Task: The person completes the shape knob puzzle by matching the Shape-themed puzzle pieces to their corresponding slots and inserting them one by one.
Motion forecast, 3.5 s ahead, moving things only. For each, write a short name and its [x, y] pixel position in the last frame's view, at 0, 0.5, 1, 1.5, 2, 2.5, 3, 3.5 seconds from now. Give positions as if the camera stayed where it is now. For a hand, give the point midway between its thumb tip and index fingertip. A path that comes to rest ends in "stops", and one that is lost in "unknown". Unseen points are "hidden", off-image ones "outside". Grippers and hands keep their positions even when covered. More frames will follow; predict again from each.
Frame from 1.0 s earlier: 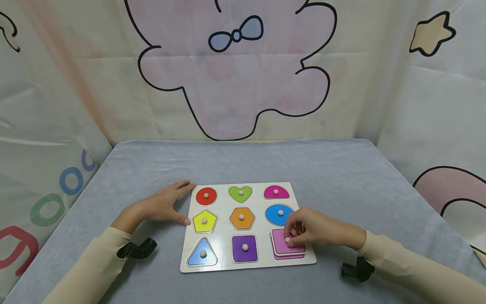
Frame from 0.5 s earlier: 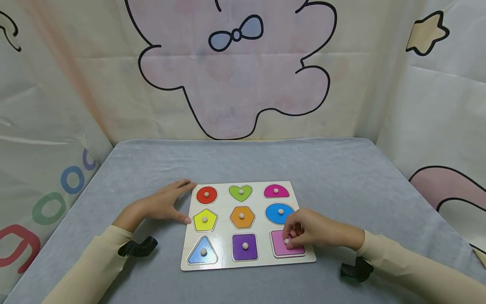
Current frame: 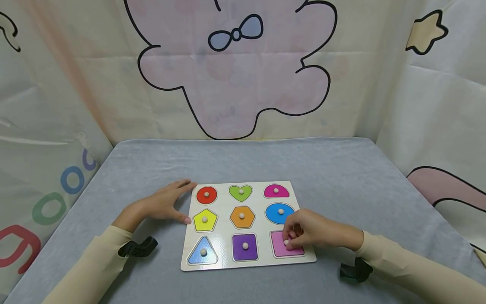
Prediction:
right hand: [289, 248] [289, 248] [289, 248] [289, 249] [288, 241] [286, 226] [280, 210] [276, 198]

